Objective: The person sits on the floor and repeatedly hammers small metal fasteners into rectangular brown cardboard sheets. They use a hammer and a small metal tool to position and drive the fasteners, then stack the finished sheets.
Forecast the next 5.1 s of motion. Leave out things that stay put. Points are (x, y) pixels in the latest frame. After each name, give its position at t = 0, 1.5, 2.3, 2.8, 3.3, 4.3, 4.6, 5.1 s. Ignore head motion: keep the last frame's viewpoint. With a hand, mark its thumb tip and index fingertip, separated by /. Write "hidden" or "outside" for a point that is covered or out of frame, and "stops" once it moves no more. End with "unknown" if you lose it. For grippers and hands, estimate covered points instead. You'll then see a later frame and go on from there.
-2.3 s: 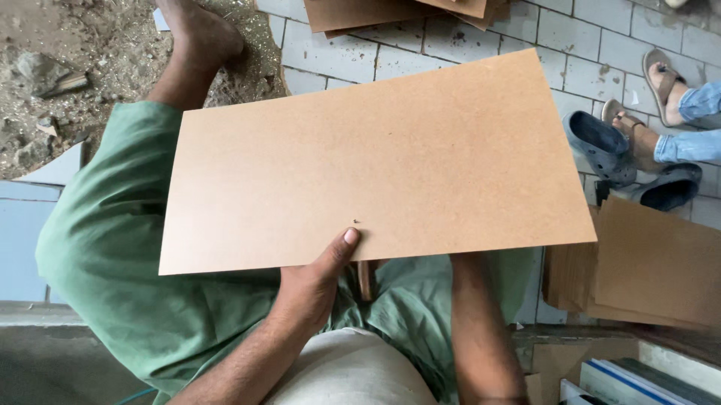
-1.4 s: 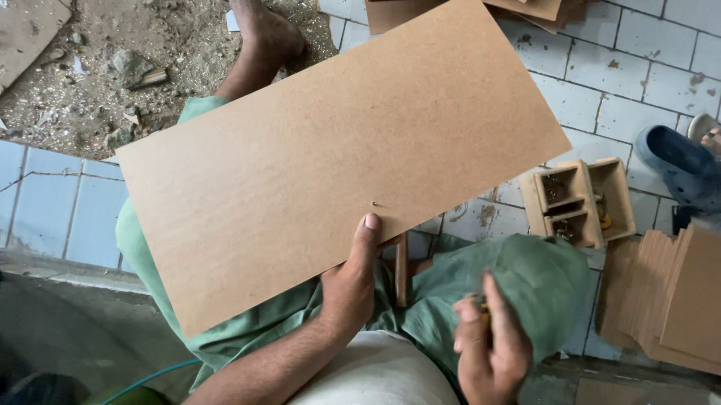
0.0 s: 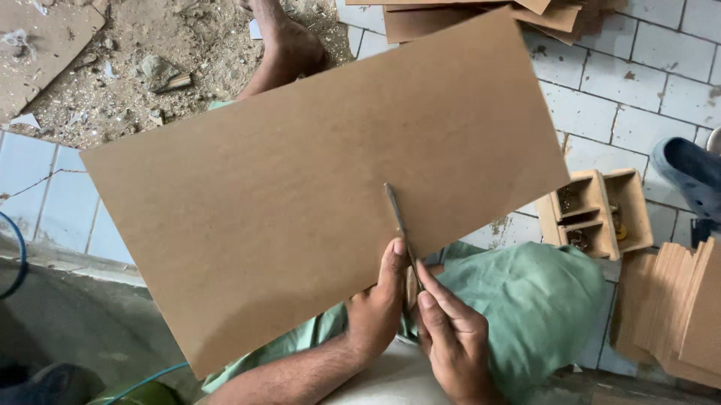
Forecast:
brown cardboard sheet: (327, 186) (403, 128) (403, 124) (403, 123) (413, 169) outside stops
brown cardboard sheet: (705, 309) (705, 309) (705, 309) (705, 309) (705, 309) (705, 309) outside outside
hammer with wooden handle: (411, 287) (413, 246) (426, 181) (419, 231) (435, 266) stops
yellow-handled screwdriver: (408, 250) (534, 213) stops
small metal fastener: (385, 185) (412, 160) hidden hidden hidden hidden hidden hidden
left hand: (400, 259)/(398, 245) (379, 169)/(373, 149) (374, 168)/(371, 137) (359, 167)/(346, 132) (362, 208)/(349, 167) (316, 206)/(321, 203) (339, 196)/(338, 195) (356, 205)/(362, 204)
right hand: (423, 303)/(414, 271) (402, 240)/(416, 246) (423, 195)/(433, 201) (411, 228)/(413, 238) (467, 200)/(453, 202) (562, 197)/(597, 189) (709, 290)/outside (641, 303)/(659, 281)

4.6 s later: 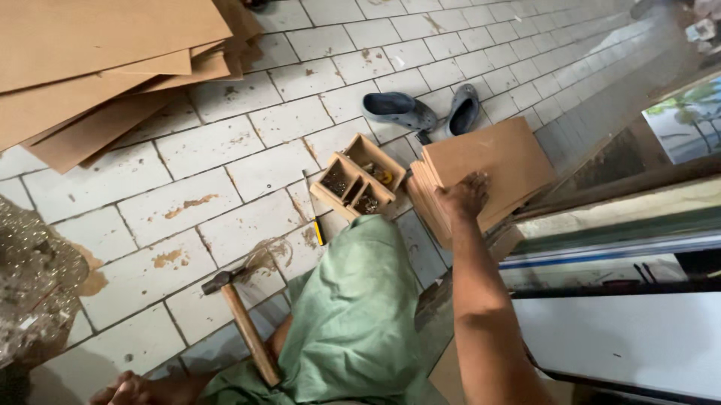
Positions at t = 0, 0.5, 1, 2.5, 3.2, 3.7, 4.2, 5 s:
brown cardboard sheet: (492, 169) (399, 159) (207, 296) (173, 269) stops
small metal fastener: hidden hidden hidden hidden (238, 329) (234, 321) (229, 314) (222, 314)
left hand: (138, 346)/(141, 343) (150, 349)/(163, 337) (179, 375)/(188, 360) (215, 321)/(222, 323) (237, 337)/(239, 333) (226, 327)/(224, 330) (222, 319)/(221, 314) (219, 313)/(218, 312)
right hand: (434, 181)/(476, 160) (397, 232)/(391, 213) (350, 232)/(344, 219) (360, 199)/(370, 190) (254, 312)/(250, 304) (331, 186)/(325, 175) (328, 176)/(331, 175) (330, 184)/(327, 172)

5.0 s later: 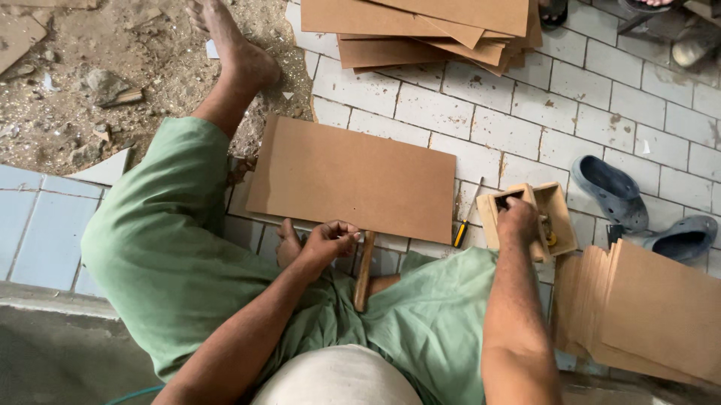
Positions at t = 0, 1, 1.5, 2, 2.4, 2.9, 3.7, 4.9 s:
small metal fastener: (357, 235) (361, 233) (359, 243) (358, 241) (363, 255) (362, 257) (369, 256) (383, 260)
left hand: (356, 233)/(355, 232) (355, 231)/(354, 229) (355, 241)/(355, 239) (349, 240)/(352, 240) (355, 252)/(359, 248) (356, 260)/(358, 254) (361, 265)/(365, 256) (361, 272)/(365, 279)
right hand: (503, 207)/(508, 196) (449, 209)/(451, 206) (361, 243)/(368, 241) (366, 246)/(366, 239) (370, 261)/(369, 254) (368, 260)/(368, 256) (376, 261)/(378, 254) (389, 263)/(389, 260)

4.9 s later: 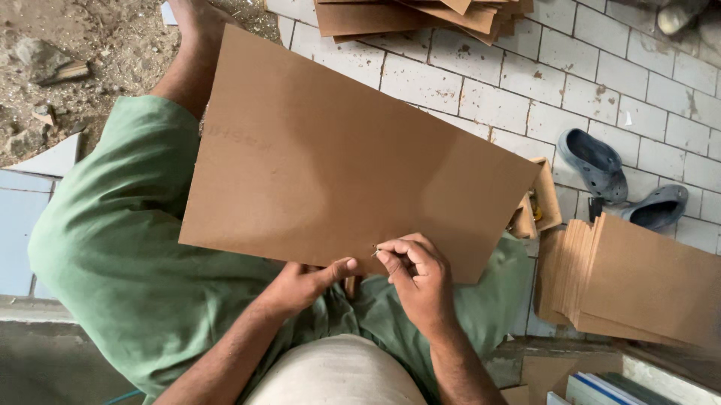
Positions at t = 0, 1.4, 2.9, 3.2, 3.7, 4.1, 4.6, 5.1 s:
brown cardboard sheet: (344, 174) (336, 180) (334, 152) (505, 132) (380, 176) (417, 187) (386, 153) (368, 142)
yellow-handled screwdriver: (469, 202) (469, 202) (469, 202) hidden hidden hidden (541, 255) (411, 281)
small metal fastener: (376, 251) (382, 263) hidden (440, 211) (377, 216) (380, 237) (359, 209) (366, 209)
left hand: (353, 264)/(357, 270) (357, 285)/(355, 281) (389, 293)/(393, 272) (401, 263)/(400, 252) (375, 233)/(365, 217) (377, 248)/(371, 247) (358, 227)/(356, 220) (364, 228)/(364, 223)
right hand: (382, 254)/(383, 251) (388, 264)/(390, 265) (427, 232)/(429, 220) (448, 224)/(450, 213) (397, 249)/(403, 223) (437, 181)/(448, 169) (507, 265)/(510, 254) (414, 321)/(420, 293)

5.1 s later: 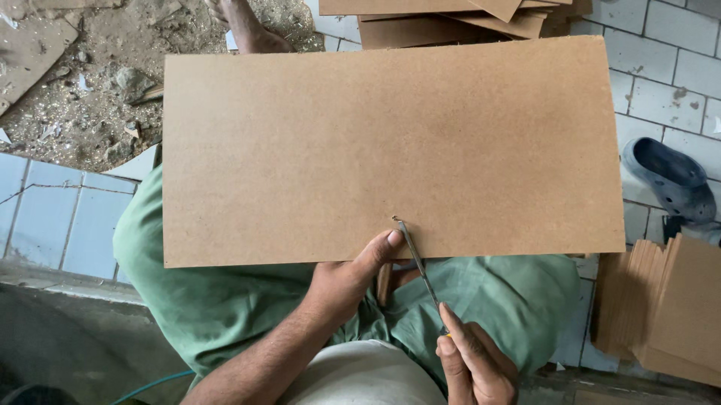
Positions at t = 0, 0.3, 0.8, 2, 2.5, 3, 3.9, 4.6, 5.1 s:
brown cardboard sheet: (394, 154) (390, 156) (385, 160) (368, 161) (389, 162) (382, 136) (386, 131) (387, 128) (400, 161)
hammer with wooden handle: (384, 281) (384, 281) (384, 281) (384, 281) (384, 281) (384, 281) (416, 185) (404, 230) (398, 259)
yellow-handled screwdriver: (430, 292) (431, 294) (431, 295) (422, 283) (445, 237) (498, 211) (461, 219) stops
small metal fastener: (395, 218) (397, 221) (397, 220) (391, 219) (403, 203) (393, 163) hidden (397, 156) (455, 86)
left hand: (392, 237)/(394, 232) (394, 241)/(396, 240) (394, 238)/(393, 238) (388, 241)/(386, 237) (388, 209)/(390, 205) (389, 166)/(388, 169) (351, 167)/(354, 143) (348, 171)/(343, 137) (353, 220)/(346, 187)
right hand: (440, 335)/(446, 306) (438, 335)/(444, 309) (435, 333)/(438, 309) (433, 325)/(429, 295) (467, 276)/(462, 250) (470, 221)/(482, 215) (405, 188)/(415, 196) (396, 221)/(401, 231) (437, 196)/(420, 191)

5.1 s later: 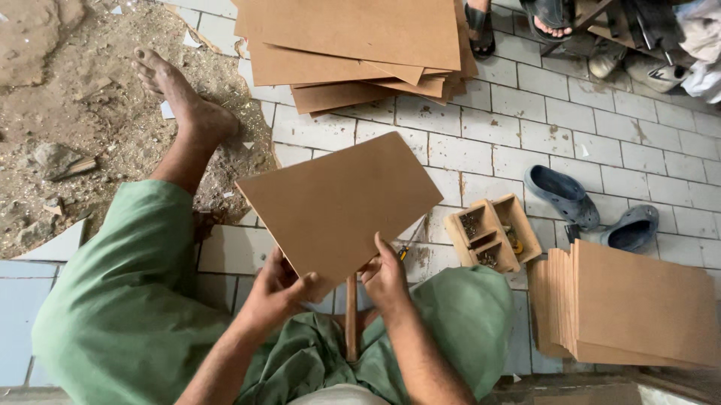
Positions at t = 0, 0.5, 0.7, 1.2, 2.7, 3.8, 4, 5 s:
brown cardboard sheet: (341, 208) (398, 30) (371, 51) stops
brown cardboard sheet: (648, 301) (648, 301) (648, 301) (669, 303) (330, 216) (321, 217) stops
small metal fastener: (380, 139) (425, 70) (377, 63) stops
small metal fastener: hidden hidden hidden hidden hidden (348, 296) (336, 296) (333, 283)
left hand: (302, 270)/(292, 239) (284, 254)/(290, 250) (290, 255)/(292, 251) (283, 275)/(286, 265) (319, 260)/(323, 256) (346, 291)/(346, 290) (341, 286)/(340, 283) (337, 281)/(340, 276)
right hand: (378, 236)/(362, 234) (382, 100)/(378, 93) (350, 165)/(348, 157) (569, 278)/(628, 281) (476, 260)/(484, 251) (424, 248)/(427, 242) (472, 221)/(476, 216) (481, 212)/(484, 211)

